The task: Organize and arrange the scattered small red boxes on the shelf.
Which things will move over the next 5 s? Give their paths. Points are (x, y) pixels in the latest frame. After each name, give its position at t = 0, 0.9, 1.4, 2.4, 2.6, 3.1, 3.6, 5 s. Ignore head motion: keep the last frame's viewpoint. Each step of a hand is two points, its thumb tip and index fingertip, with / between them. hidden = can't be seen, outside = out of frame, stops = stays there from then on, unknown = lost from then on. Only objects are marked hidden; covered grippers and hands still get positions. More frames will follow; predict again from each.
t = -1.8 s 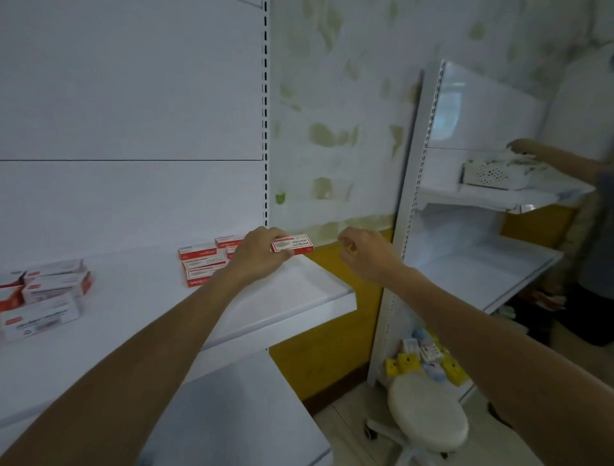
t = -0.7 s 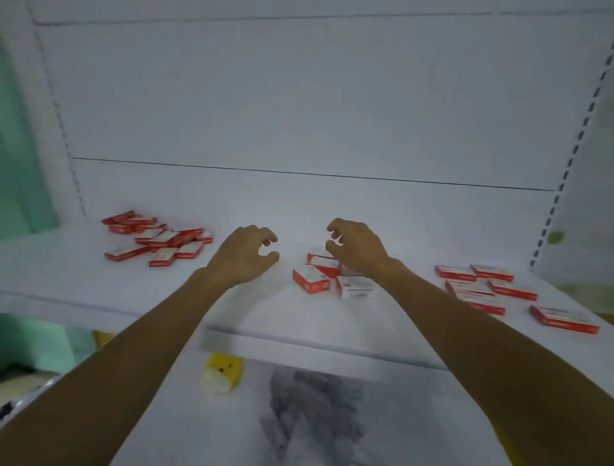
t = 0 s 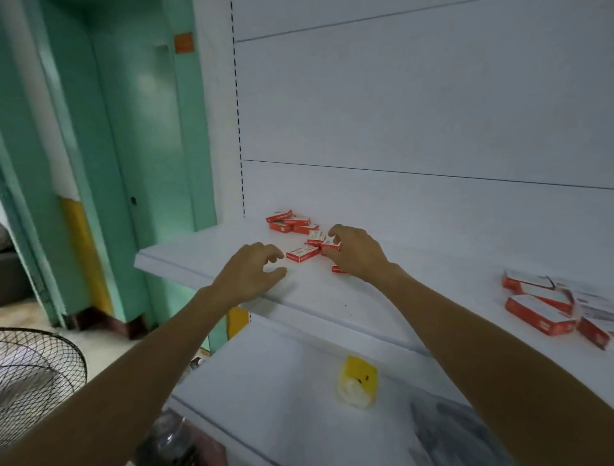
flat red and white box: (303, 253) (298, 253) (311, 253) outside outside outside outside outside
flat red and white box: (331, 244) (314, 235) (331, 229) outside outside outside outside hidden
left hand: (285, 268)/(284, 255) (293, 255)/(291, 243) (309, 258)/(313, 241) outside outside outside outside (278, 258)/(274, 244)
right hand: (325, 246)/(329, 231) (302, 238)/(319, 232) (326, 237)/(333, 220) outside outside outside outside (301, 242)/(298, 220)

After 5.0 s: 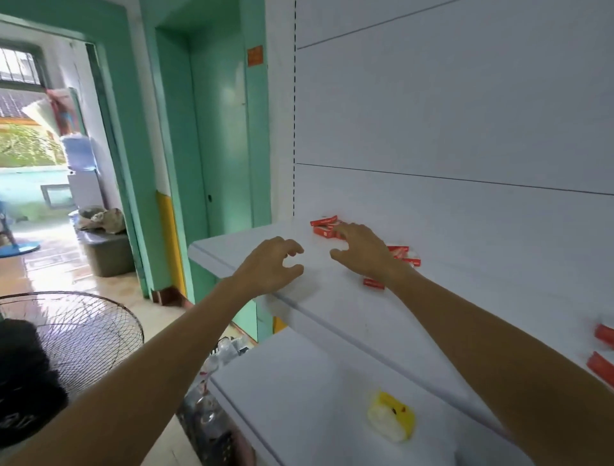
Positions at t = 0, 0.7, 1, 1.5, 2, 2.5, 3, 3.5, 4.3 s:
flat red and white box: (324, 221) (324, 221) (323, 221) (327, 223) (406, 242) outside hidden hidden outside
flat red and white box: (334, 225) (334, 225) (337, 223) (342, 225) (444, 258) outside hidden hidden hidden
left hand: (303, 263)/(302, 248) (309, 222)/(313, 214) (318, 223)/(324, 213) (323, 228)/(327, 216) (393, 250)/(408, 231) outside unknown
right hand: (331, 249)/(332, 226) (336, 216)/(342, 206) (331, 225)/(343, 216) (333, 228)/(344, 222) (428, 260)/(454, 251) outside unknown

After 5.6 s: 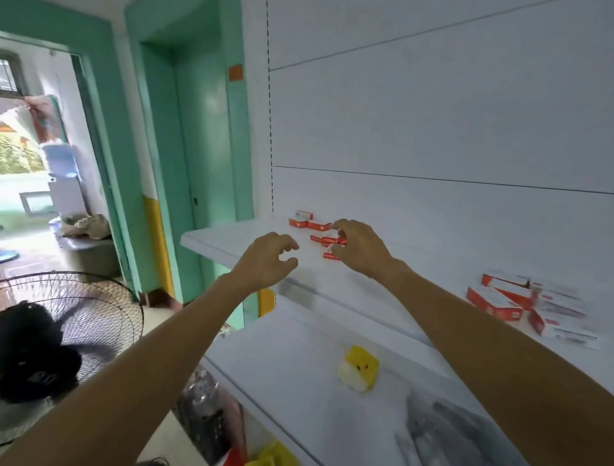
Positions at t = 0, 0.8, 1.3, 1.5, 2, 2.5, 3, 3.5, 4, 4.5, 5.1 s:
thick red and white box: (298, 222) (298, 222) (298, 222) (298, 222) (297, 226) (306, 210) (398, 270) (516, 342) (508, 273) (515, 270) (504, 281)
thick red and white box: (319, 226) (319, 226) (319, 226) (319, 226) (317, 230) (343, 218) (478, 297) outside outside (563, 271) hidden
left hand: (294, 257)/(297, 247) (273, 226)/(276, 219) (288, 216)/(293, 209) (290, 218)/(296, 212) (297, 227)/(303, 219) (306, 216)/(311, 208) (393, 281)/(415, 265) (523, 361)/(534, 329) (518, 286)/(516, 265) (527, 277)/(521, 257) (434, 258)/(430, 245)
right hand: (333, 245)/(333, 225) (308, 211)/(312, 200) (317, 207)/(323, 199) (314, 216)/(323, 207) (304, 227)/(315, 221) (329, 218)/(339, 207) (444, 289)/(478, 280) outside (605, 297)/(613, 275) (561, 272)/(560, 258) (473, 240)/(471, 227)

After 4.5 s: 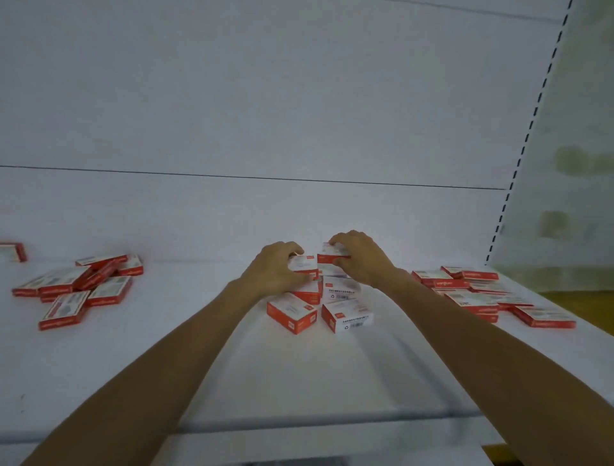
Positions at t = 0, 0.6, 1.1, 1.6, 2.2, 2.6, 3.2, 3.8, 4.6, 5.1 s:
thick red and white box: (303, 266) (296, 277) stops
flat red and white box: (10, 253) (10, 253) (10, 253) (10, 253) (10, 253) (12, 253) (19, 267) (145, 277) (536, 387) (498, 283)
flat red and white box: (102, 260) (102, 260) (102, 260) (102, 260) (102, 260) (95, 255) (85, 246) (200, 262) outside (578, 306)
left hand: (313, 272)/(304, 251) (226, 279)/(217, 261) outside outside outside outside outside (110, 296)/(134, 267) (559, 434)/(561, 372) (513, 298)/(514, 276)
right hand: (334, 257)/(330, 244) (261, 245)/(257, 229) outside outside (62, 237)/(80, 221) (68, 254)/(109, 259) (70, 253)/(87, 234) (184, 275)/(190, 259) outside (591, 316)/(574, 289)

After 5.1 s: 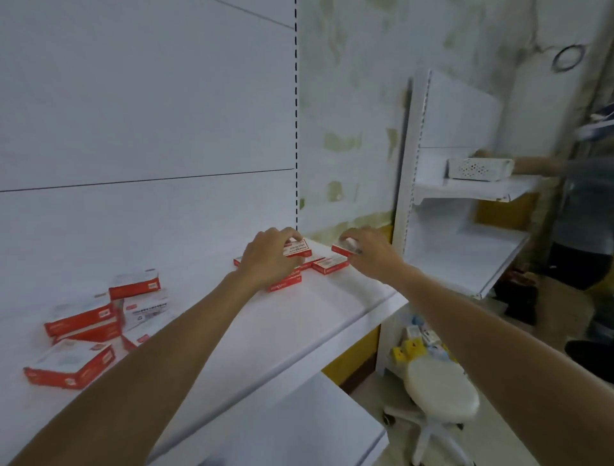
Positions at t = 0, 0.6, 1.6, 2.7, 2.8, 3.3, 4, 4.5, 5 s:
flat red and white box: (296, 249) (275, 258) hidden hidden hidden hidden hidden hidden hidden
flat red and white box: (345, 249) (300, 251) hidden hidden hidden hidden hidden hidden hidden
flat red and white box: outside outside outside outside outside outside hidden outside (203, 398)
flat red and white box: outside outside outside outside outside outside outside outside (316, 364)
left hand: (304, 258)/(302, 240) (283, 256)/(278, 247) unknown
right hand: (351, 254)/(341, 238) (299, 254)/(291, 247) outside outside outside outside outside outside (308, 367)/(314, 337)

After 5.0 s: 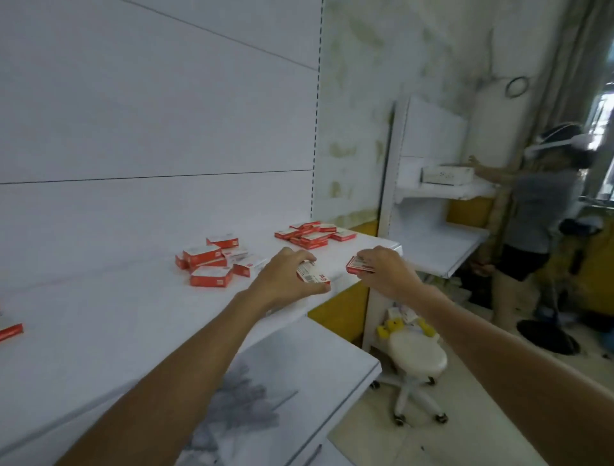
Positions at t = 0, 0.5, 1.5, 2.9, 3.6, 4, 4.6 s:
flat red and white box: (312, 274) (360, 248) (334, 249) hidden hidden hidden hidden
flat red and white box: (360, 266) (396, 249) (356, 236) hidden hidden hidden hidden
left hand: (331, 284)/(318, 255) (375, 253)/(363, 233) (350, 247)/(325, 242) outside outside outside outside
right hand: (355, 268)/(355, 257) (394, 252)/(389, 241) (353, 241)/(343, 234) outside outside outside outside

